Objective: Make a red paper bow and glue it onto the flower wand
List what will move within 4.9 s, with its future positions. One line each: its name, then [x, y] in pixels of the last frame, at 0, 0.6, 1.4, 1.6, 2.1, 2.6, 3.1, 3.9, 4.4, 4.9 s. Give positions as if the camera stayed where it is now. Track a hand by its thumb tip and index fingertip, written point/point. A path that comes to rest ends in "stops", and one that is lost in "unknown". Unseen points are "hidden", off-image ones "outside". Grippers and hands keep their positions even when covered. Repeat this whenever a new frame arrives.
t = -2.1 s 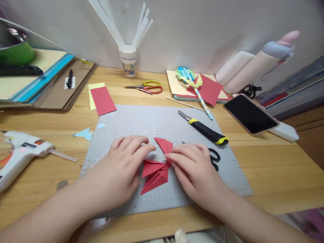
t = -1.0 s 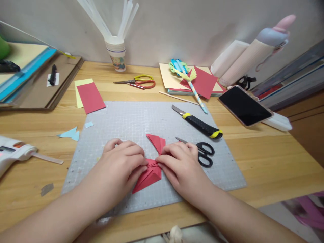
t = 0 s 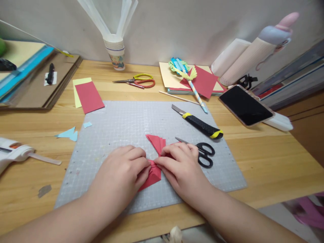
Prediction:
left hand: [149, 165]/[149, 170] [146, 169]/[145, 173] [153, 161]/[150, 167] [152, 160]/[150, 166] [152, 159]/[151, 165] [151, 157]/[147, 163] [148, 157]/[146, 163] [144, 154]/[135, 160] [139, 152]/[132, 160] [150, 156]/[152, 141]
right hand: [160, 162]/[155, 164] [171, 167]/[159, 164] [171, 168]/[158, 164] [176, 168]/[163, 162] [165, 174]/[156, 162] [165, 173]/[156, 164] [164, 173]/[154, 164] [160, 173]/[154, 163] [161, 174]/[153, 164] [161, 175]/[156, 171]

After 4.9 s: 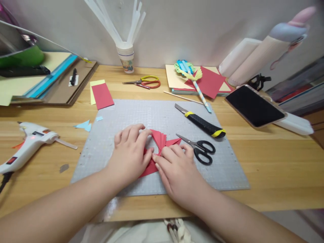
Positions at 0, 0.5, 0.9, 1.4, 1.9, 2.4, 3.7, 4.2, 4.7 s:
red paper bow: [156, 151] [154, 153] [152, 151] [157, 154] [148, 145] [151, 138] stops
small light blue paper square: [99, 119] [99, 119] [99, 119] [99, 119] [99, 119] [99, 119] [152, 160] [167, 134] [166, 134]
white hot glue gun: [33, 140] [33, 140] [33, 140] [33, 140] [33, 140] [33, 140] [33, 140] [45, 141] [54, 142]
left hand: [149, 148]/[152, 134] [134, 145]/[135, 137] [133, 145]/[135, 139] [148, 174]/[140, 172] [141, 163]/[137, 170] [154, 183]/[159, 171] [131, 152]/[131, 150] unknown
right hand: [158, 164]/[154, 162] [159, 164]/[153, 161] [156, 163]/[153, 164] [181, 158]/[172, 147] [165, 137]/[161, 123] [164, 133]/[161, 124] [156, 150]/[159, 157] [170, 126]/[171, 133] [171, 126]/[171, 133]

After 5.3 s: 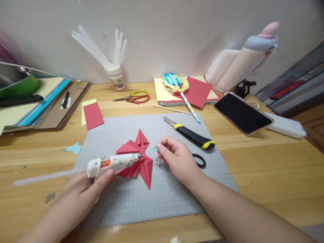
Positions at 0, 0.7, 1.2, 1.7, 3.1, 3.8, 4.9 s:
small light blue paper square: [155, 149] [149, 157] [156, 154] [158, 150] stops
left hand: [113, 169]/[113, 175] [113, 168]/[113, 170] [123, 169]/[115, 176] [124, 170]/[121, 169] [123, 170]/[118, 172] [122, 169]/[120, 169] [126, 168]/[127, 168]
right hand: [157, 144]/[158, 150] [154, 152]/[156, 159] [159, 149]/[159, 156] [162, 144]/[163, 152] stops

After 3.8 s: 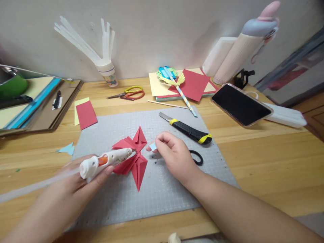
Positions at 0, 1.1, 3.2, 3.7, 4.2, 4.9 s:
small light blue paper square: [153, 146] [153, 147] hidden hidden hidden [159, 129]
left hand: [113, 169]/[114, 169] [117, 168]/[120, 167] [109, 171]/[96, 181] unknown

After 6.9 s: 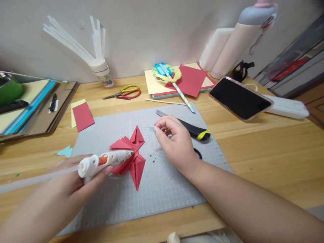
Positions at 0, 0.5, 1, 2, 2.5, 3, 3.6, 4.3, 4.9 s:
red paper bow: [136, 152] [136, 152] [136, 152] [136, 152] [136, 152] [136, 152] [131, 155] [125, 152] [130, 148]
small light blue paper square: [152, 129] [151, 129] [150, 129] [139, 145] [147, 131] [147, 132] [144, 139] [135, 157] [135, 152]
white hot glue gun: [105, 161] [105, 160] [70, 157] [75, 158] [36, 172] [5, 182] stops
left hand: [109, 173]/[104, 179] [113, 169]/[113, 175] [73, 156]/[89, 169] [77, 155]/[93, 168] unknown
right hand: [157, 128]/[157, 134] [157, 128]/[157, 134] [155, 129]/[155, 133] [142, 145]/[141, 147] [148, 133]/[150, 133] [148, 134]/[150, 134] [145, 139]/[148, 141] [132, 157]/[138, 158] [131, 152]/[139, 153]

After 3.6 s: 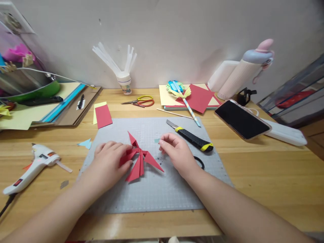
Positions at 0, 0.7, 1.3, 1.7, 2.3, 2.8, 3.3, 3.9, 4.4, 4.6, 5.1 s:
red paper bow: [140, 155] [137, 151] [143, 147] [143, 158] [148, 163] [150, 168] stops
small light blue paper square: [157, 141] [148, 155] [150, 150] [150, 155] [153, 151] [143, 160] [145, 162] stops
left hand: [130, 159]/[133, 153] [133, 150]/[127, 155] [132, 142]/[128, 134] [127, 145]/[134, 143] [136, 162]/[140, 150] [137, 165]/[141, 156] stops
right hand: [159, 141]/[161, 143] [149, 153]/[152, 155] [150, 148]/[154, 151] [149, 152]/[153, 155] [154, 154]/[152, 157] [145, 156]/[146, 158] [146, 160]/[147, 161] [157, 169]/[145, 167] [156, 174]/[141, 165] [155, 177]/[140, 165] [162, 169]/[149, 169]

